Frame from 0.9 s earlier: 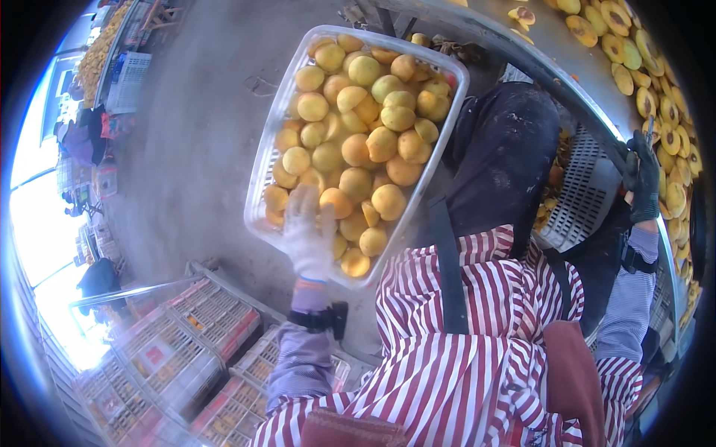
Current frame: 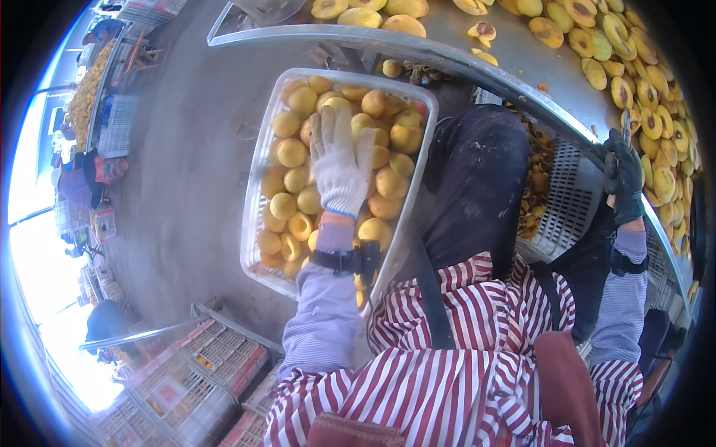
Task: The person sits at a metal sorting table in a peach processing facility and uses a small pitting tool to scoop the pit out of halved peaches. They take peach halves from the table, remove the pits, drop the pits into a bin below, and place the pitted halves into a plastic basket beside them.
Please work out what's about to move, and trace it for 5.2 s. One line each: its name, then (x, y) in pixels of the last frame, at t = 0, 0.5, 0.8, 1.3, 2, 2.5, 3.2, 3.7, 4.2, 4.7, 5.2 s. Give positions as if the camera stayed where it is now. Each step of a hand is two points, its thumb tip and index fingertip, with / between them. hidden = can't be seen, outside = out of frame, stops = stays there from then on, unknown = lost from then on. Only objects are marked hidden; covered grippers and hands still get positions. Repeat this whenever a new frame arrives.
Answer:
wooden-handled pitting tool: (621, 154) (622, 158) (623, 162) (623, 163) (622, 154) (622, 149) (615, 143) (609, 141) (585, 108) stops
yellow peach half: (360, 296) (360, 296) (360, 296) (360, 296) (360, 296) (360, 296) hidden hidden hidden (481, 34) (483, 33)
white plastic bin of peach pits: (548, 184) (548, 184) (548, 184) (548, 184) (548, 184) (548, 184) (548, 184) (548, 184) (548, 184) (517, 190) (516, 172)
left hand: (368, 140)/(348, 116) (329, 152)/(321, 130) (308, 110)/(303, 95) (408, 150)/(389, 119) (306, 168)/(287, 149) (311, 238)/(280, 229) (366, 288)/(352, 291) (361, 260)/(355, 255) (515, 108)/(505, 95) (448, 47)/(432, 41) (444, 48)/(431, 48)
right hand: (615, 134)/(609, 138) (610, 156)/(607, 141) (613, 165)/(612, 142) (613, 165)/(611, 142) (615, 158)/(612, 136) (608, 147)/(607, 128) (604, 122)/(601, 126) (607, 122)/(604, 107) (517, 204)/(517, 200) (470, 255)/(467, 246) (491, 209)/(486, 198)

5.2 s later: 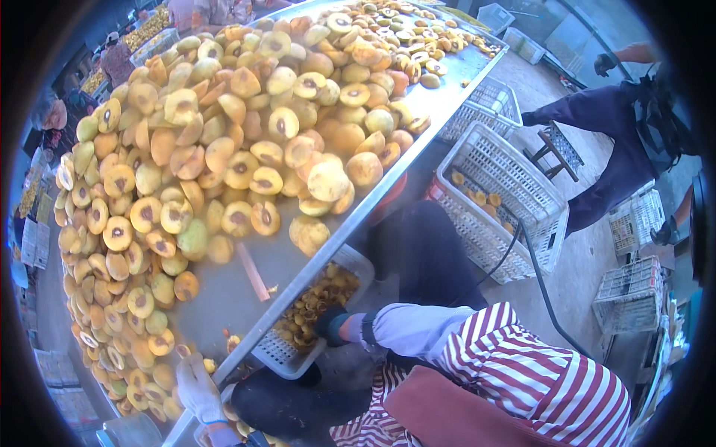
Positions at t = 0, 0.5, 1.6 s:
left hand: (195, 362)/(195, 361) (194, 355)/(194, 359) (209, 374)/(207, 377)
right hand: (334, 341)/(327, 338) (268, 324)/(266, 316) (272, 317)/(276, 307)

